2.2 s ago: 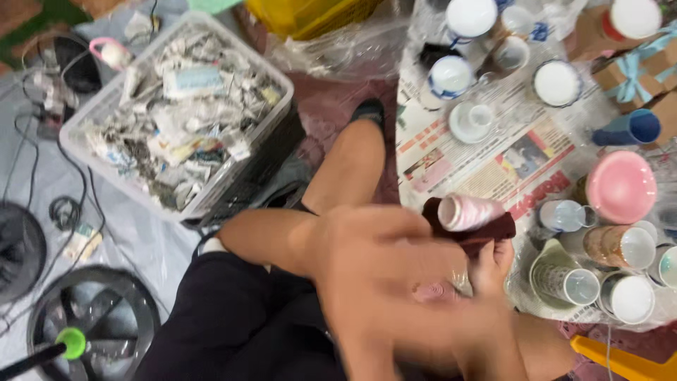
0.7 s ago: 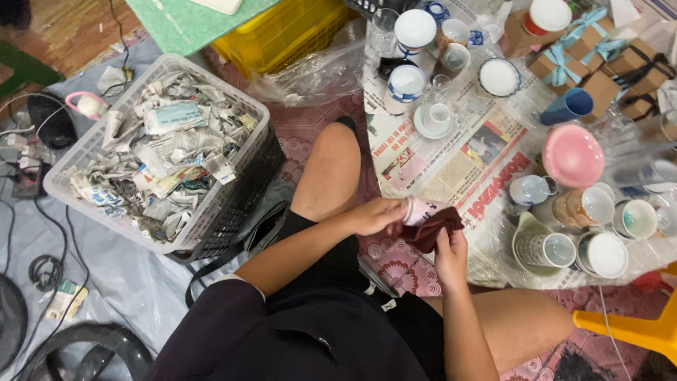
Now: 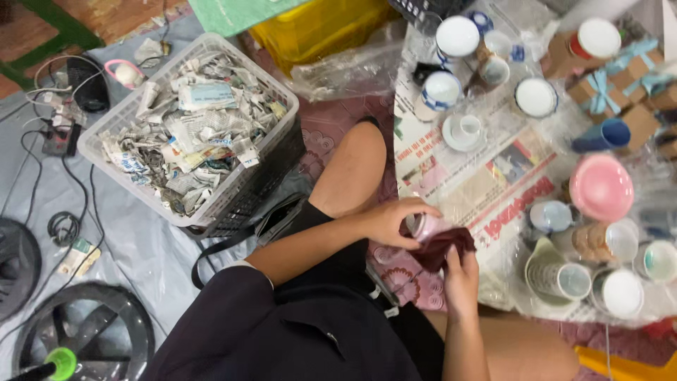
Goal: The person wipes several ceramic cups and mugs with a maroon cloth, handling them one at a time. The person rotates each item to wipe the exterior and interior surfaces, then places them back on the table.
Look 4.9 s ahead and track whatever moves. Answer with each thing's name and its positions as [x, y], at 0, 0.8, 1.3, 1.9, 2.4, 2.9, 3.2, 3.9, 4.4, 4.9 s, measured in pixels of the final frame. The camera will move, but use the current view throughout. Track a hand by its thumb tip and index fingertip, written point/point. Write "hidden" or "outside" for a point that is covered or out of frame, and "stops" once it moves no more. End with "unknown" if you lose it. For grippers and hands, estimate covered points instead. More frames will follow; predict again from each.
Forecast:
pale pink ceramic cup: [431, 226] [433, 226] [426, 213] [434, 230] [428, 224] [429, 219] [443, 225] [429, 216] [443, 218] [435, 216]
maroon cloth: [444, 249] [448, 240] [426, 238] [445, 246] [442, 243] [453, 235] [459, 239] [453, 232] stops
left hand: [417, 245]/[439, 214] [423, 241]/[452, 215] [423, 194]/[435, 216] [422, 239]/[443, 219] [426, 232]/[437, 218] [420, 193]/[429, 219] [435, 231]/[447, 212] [428, 211]/[437, 204] [427, 205]/[436, 216] [425, 223]/[438, 208]
right hand: [452, 244]/[448, 233] [452, 240]/[450, 231] [413, 259]/[424, 236] [427, 268]/[427, 248] [431, 250]/[438, 240] [426, 247]/[435, 241] [441, 249]/[442, 241] [429, 249]/[434, 238] [439, 244]/[440, 236] [441, 246]/[440, 237]

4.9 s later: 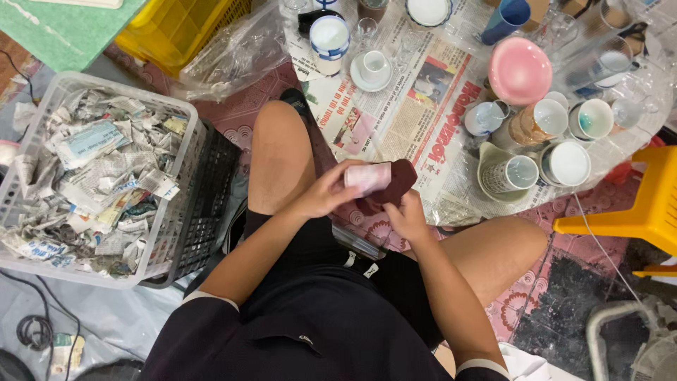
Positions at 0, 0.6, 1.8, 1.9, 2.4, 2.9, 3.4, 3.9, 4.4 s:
pale pink ceramic cup: [367, 178] [336, 207] [324, 211] [330, 208] [356, 225] [356, 223] [347, 209] [341, 232] [341, 219]
maroon cloth: [394, 185] [385, 199] [357, 220] [364, 216] [391, 217] [373, 230] [375, 217] [370, 228] [361, 213]
left hand: [357, 190]/[365, 169] [335, 223]/[336, 188] [303, 193]/[336, 204] [308, 197]/[335, 206] [363, 263]/[348, 218] [349, 245]/[351, 215] [349, 234]/[340, 222] [344, 231]/[342, 236] [343, 241]/[334, 237]
right hand: [387, 201]/[382, 194] [376, 211]/[372, 194] [343, 237]/[344, 224] [342, 235]/[345, 221] [363, 234]/[369, 208] [362, 257]/[364, 210] [359, 247]/[381, 214] [338, 248]/[355, 212] [360, 234]/[362, 201]

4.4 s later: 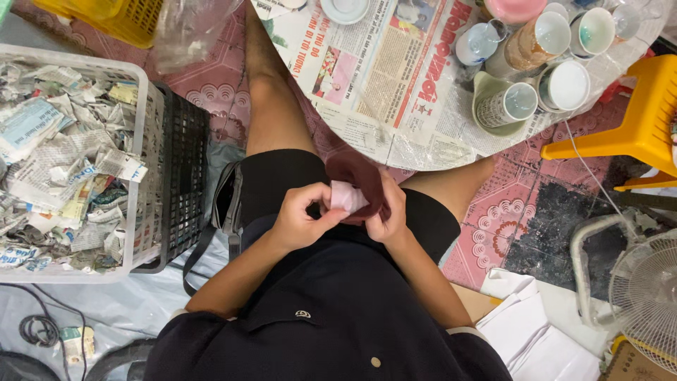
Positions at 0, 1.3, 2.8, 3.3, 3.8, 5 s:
pale pink ceramic cup: [347, 197] [350, 196] outside outside outside outside
maroon cloth: [362, 180] [369, 177] [431, 140] [472, 114] [446, 117] [402, 108]
left hand: [345, 212]/[335, 208] [342, 212]/[339, 164] [457, 18]/outside outside [395, 67]/[404, 49] outside
right hand: [365, 204]/[361, 166] [363, 218]/[383, 168] [425, 138]/[447, 125] [466, 93]/[454, 81] [419, 96]/[420, 93] [419, 87]/[376, 90]

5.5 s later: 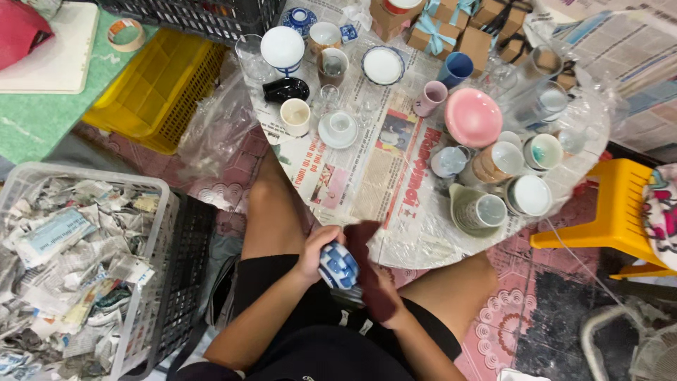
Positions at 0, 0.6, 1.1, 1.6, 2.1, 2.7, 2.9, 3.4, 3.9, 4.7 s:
maroon cloth: [370, 271] [355, 275] [346, 267] [344, 270] [397, 278] [396, 219] [401, 215] [406, 229] [421, 216] [394, 214]
blue and white checkered cup: [338, 266] [337, 259] [331, 251] [348, 248] [384, 268] [385, 207] [399, 194] [401, 205] [406, 215] [395, 204]
left hand: [333, 231]/[337, 247] [338, 242]/[366, 251] [330, 239]/[359, 246] [340, 251]/[360, 248] [385, 296]/[419, 255] [404, 182]/[396, 189] [401, 181]/[395, 186] [401, 214]/[415, 181] [409, 202]/[418, 181] [391, 186]/[406, 197]
right hand: [359, 273]/[355, 257] [337, 297]/[344, 282] [342, 294]/[340, 277] [343, 283]/[341, 270] [413, 258]/[395, 248] [413, 218]/[403, 210] [413, 218]/[404, 208] [416, 221]/[401, 222] [439, 213]/[416, 213] [391, 231]/[391, 216]

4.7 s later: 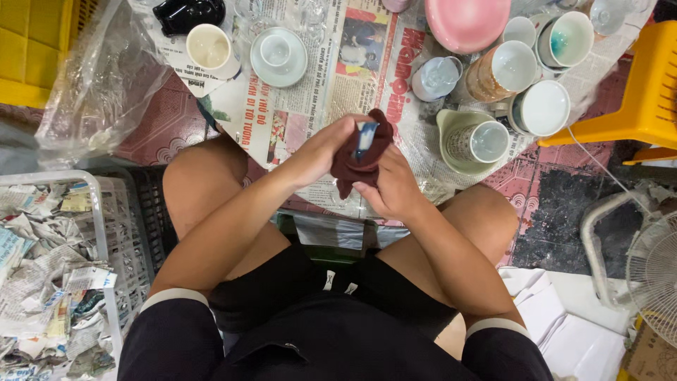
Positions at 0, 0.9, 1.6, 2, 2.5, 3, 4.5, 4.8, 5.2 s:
maroon cloth: [361, 161] [364, 166] [370, 145] [371, 158] [371, 166] [374, 160] [367, 132] [377, 141] [381, 141]
blue and white checkered cup: [365, 139] [363, 141] [367, 165] [368, 134] [367, 137] [360, 138] hidden [354, 130] hidden
left hand: [351, 124]/[377, 129] [349, 120]/[374, 132] [366, 177]/[381, 114] [342, 123]/[354, 148] [345, 143]/[377, 132] [358, 158]/[376, 117] [340, 106]/[361, 99] [361, 153]/[366, 95] [372, 163]/[380, 102]
right hand: [358, 185]/[357, 165] [347, 186]/[346, 158] [399, 133]/[366, 134] [367, 177]/[364, 149] [366, 174]/[357, 151] [378, 173]/[361, 161] [365, 164]/[375, 154] [387, 143]/[379, 143] [376, 159]/[379, 132]

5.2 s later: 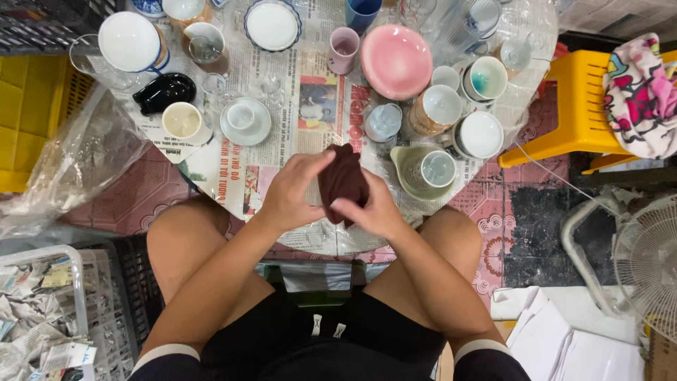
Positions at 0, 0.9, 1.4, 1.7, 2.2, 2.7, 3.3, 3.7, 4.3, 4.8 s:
maroon cloth: [344, 184] [319, 172] [347, 165] [350, 157] [321, 164] [323, 196] [332, 197] [328, 187] [338, 188] [332, 179]
left hand: [337, 205]/[332, 153] [325, 193]/[309, 157] [318, 182]/[312, 164] [323, 179]/[312, 157] [293, 156]/[281, 139] [315, 182]/[313, 162] [321, 179]/[309, 181] [314, 176]/[325, 159] [322, 171]/[315, 169] [320, 165]/[305, 167]
right hand: [342, 200]/[342, 177] [361, 176]/[345, 158] [367, 158]/[367, 143] [369, 162]/[379, 140] [346, 180]/[355, 149] [335, 190]/[331, 162] [333, 181]/[338, 166] [337, 188]/[339, 163] [339, 174]/[351, 166] [335, 174]/[342, 164]

